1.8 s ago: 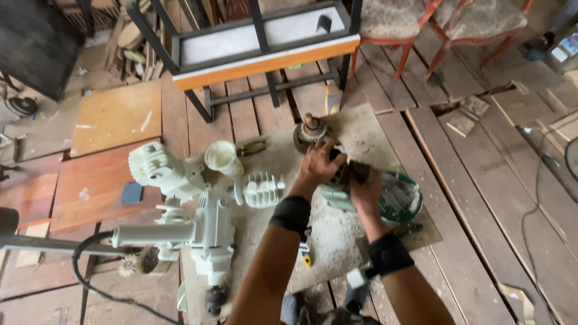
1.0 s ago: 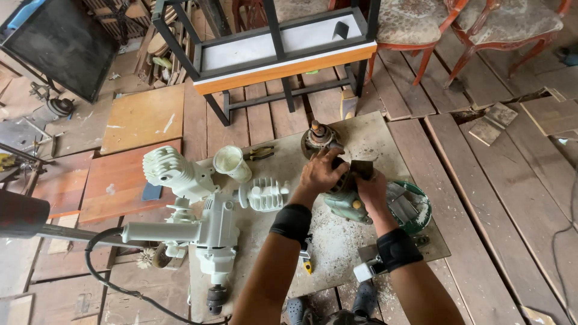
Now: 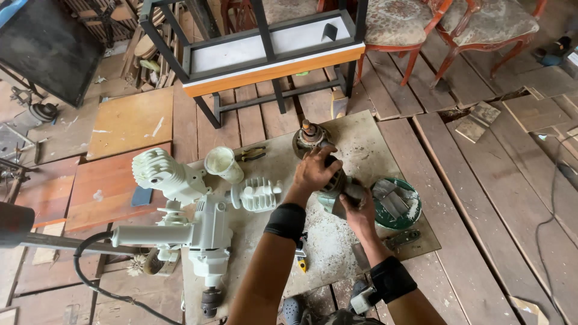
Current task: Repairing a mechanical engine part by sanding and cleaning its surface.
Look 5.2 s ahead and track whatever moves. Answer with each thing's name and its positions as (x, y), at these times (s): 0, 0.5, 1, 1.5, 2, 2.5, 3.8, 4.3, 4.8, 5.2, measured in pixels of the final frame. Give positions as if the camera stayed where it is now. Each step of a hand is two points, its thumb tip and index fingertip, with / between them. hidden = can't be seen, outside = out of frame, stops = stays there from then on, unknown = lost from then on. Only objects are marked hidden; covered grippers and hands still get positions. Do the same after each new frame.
dark folded sandpaper: (354, 191) (357, 184) (349, 165) (353, 172) (354, 192) (353, 172) (352, 194) (352, 166) (355, 186) (362, 201)
right hand: (340, 194)/(353, 183) (347, 186)/(356, 178) (344, 167)/(342, 166) (345, 177)/(344, 172) (342, 194)/(352, 177) (347, 177)/(347, 171) (340, 196)/(352, 179) (346, 169)/(344, 166) (344, 188)/(350, 178) (348, 202)/(356, 188)

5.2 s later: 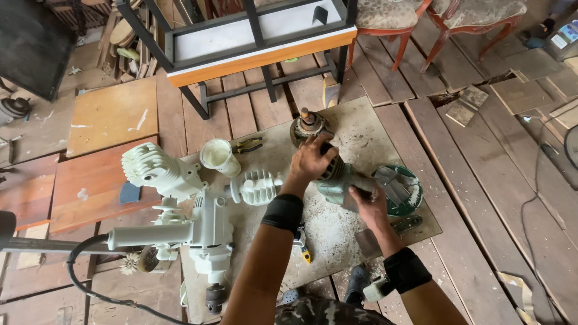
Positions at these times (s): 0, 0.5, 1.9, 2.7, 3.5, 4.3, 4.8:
dark folded sandpaper: (361, 188) (354, 183) (352, 176) (348, 156) (352, 171) (350, 175) (350, 161)
right hand: (347, 190)/(355, 176) (342, 185)/(351, 174) (343, 176)/(352, 173) (340, 159)/(339, 157) (340, 176)/(344, 167) (340, 177)/(346, 163) (343, 162)/(343, 159)

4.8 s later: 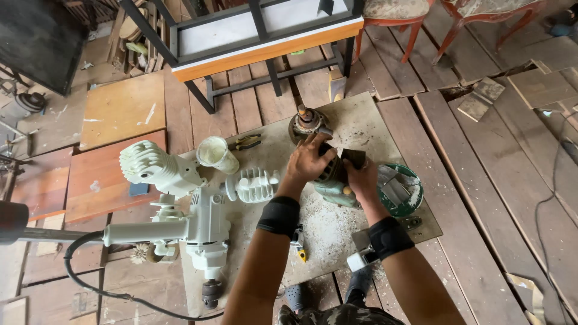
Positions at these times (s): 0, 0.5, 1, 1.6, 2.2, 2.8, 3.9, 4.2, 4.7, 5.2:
dark folded sandpaper: (353, 159) (350, 154) (353, 163) (353, 178) (355, 170) (351, 154) (350, 154) (352, 157) (364, 152) (355, 152)
right hand: (345, 160)/(346, 157) (342, 157)/(342, 153) (344, 165)/(344, 159) (341, 181)/(351, 167) (344, 172)/(346, 163) (341, 161)/(340, 157) (342, 160)/(341, 155) (343, 164)/(343, 157) (353, 156)/(359, 152) (340, 162)/(347, 152)

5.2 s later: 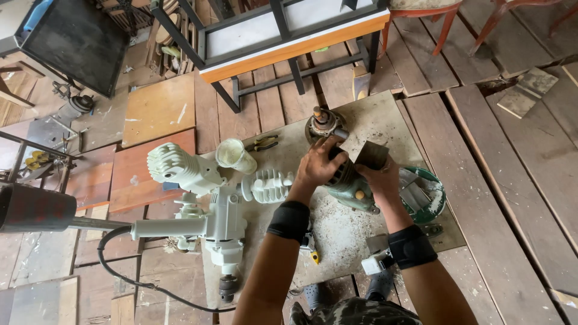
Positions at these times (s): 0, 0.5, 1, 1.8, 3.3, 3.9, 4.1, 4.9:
green finned engine housing: (350, 185) (348, 185) (348, 185) (350, 187) (342, 186) stops
dark folded sandpaper: (372, 156) (364, 154) (359, 150) (356, 147) (360, 177) (364, 180) (366, 175) (364, 172)
right hand: (357, 166)/(364, 156) (354, 166)/(355, 163) (353, 159)/(355, 160) (354, 165)/(354, 163) (345, 188)/(355, 180) (348, 188)/(363, 178) (349, 186)/(358, 180) (349, 183)/(356, 180)

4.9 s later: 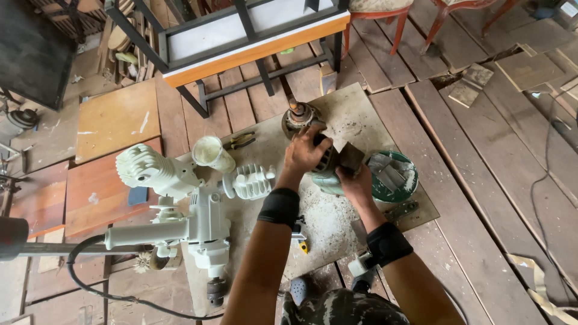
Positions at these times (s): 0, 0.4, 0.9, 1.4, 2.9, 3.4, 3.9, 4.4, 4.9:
green finned engine housing: (330, 170) (330, 169) (329, 169) (335, 169) (342, 172) (342, 171) (337, 169) stops
dark folded sandpaper: (350, 157) (350, 153) (348, 148) (359, 146) (340, 143) (342, 143) (349, 164) (354, 174) (352, 175)
right hand: (338, 169)/(344, 166) (337, 163)/(343, 162) (337, 157)/(342, 149) (346, 151)/(349, 146) (335, 157)/(336, 156) (336, 153)/(335, 152) (337, 171)/(342, 167) (340, 182)/(345, 176) (336, 183)/(341, 175)

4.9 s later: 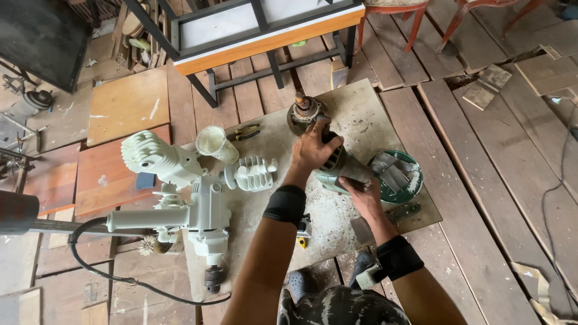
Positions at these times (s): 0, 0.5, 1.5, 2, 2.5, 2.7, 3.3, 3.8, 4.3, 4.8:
dark folded sandpaper: (356, 172) (355, 177) (352, 166) (357, 168) (355, 165) (356, 164) (355, 168) (356, 173) (355, 170) (346, 155)
left hand: (341, 140)/(328, 119) (338, 138)/(327, 120) (317, 141)/(304, 132) (335, 135)/(329, 134) (334, 134)/(330, 132) (334, 135)/(330, 132) (340, 136)/(333, 136) (342, 137)/(335, 135) (341, 136)/(335, 136) (329, 140)/(325, 138)
right hand: (339, 180)/(345, 172) (341, 182)/(349, 173) (341, 175)/(344, 168) (343, 174)/(347, 167) (345, 169)/(350, 164) (345, 166)/(346, 157) (344, 171)/(344, 169) (343, 177)/(349, 166) (343, 172)/(347, 163) (338, 162)/(338, 153)

